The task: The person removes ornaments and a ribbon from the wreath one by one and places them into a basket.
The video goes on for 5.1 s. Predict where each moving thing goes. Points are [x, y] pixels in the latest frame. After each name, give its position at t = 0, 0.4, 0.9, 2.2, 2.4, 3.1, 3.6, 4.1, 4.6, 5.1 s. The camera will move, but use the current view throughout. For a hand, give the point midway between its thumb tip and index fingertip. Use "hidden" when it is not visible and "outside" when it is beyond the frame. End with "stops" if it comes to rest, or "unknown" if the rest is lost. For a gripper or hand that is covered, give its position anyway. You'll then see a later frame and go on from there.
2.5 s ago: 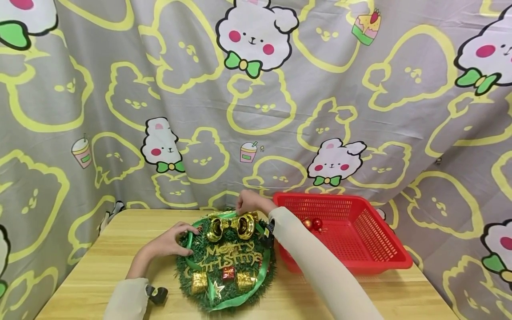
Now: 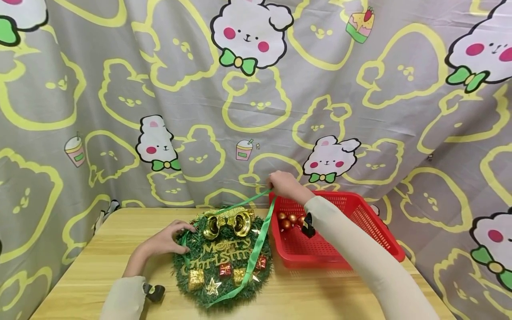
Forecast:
green satin ribbon: [266, 224] [270, 227] [270, 229] [273, 202] [282, 189] [294, 183] [301, 181] [303, 180] [305, 181] [313, 180]
right hand: [276, 189] [279, 190] [285, 204] [303, 157] [307, 150] [326, 147] [336, 142] [339, 142] [342, 137] [355, 132]

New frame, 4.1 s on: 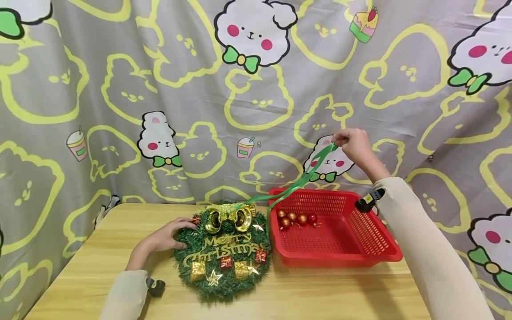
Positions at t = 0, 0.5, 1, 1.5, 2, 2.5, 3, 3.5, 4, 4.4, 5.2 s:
green satin ribbon: [304, 179] [306, 180] [314, 178] [327, 191] [326, 216] [330, 218] [338, 226] [346, 233] [340, 233] [327, 227] [291, 229]
right hand: [341, 142] [344, 136] [356, 132] [363, 152] [366, 187] [379, 202] [390, 200] [384, 196] [355, 194] [327, 195] [309, 197]

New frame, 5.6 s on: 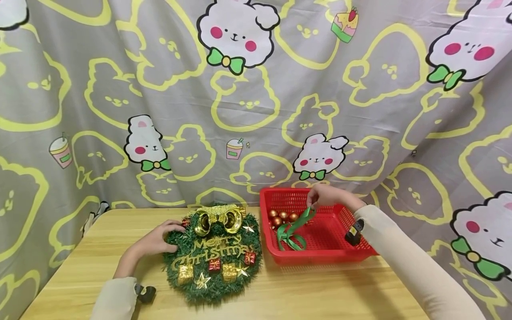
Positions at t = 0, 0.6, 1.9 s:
right hand: [314, 210] [313, 224] [312, 228]

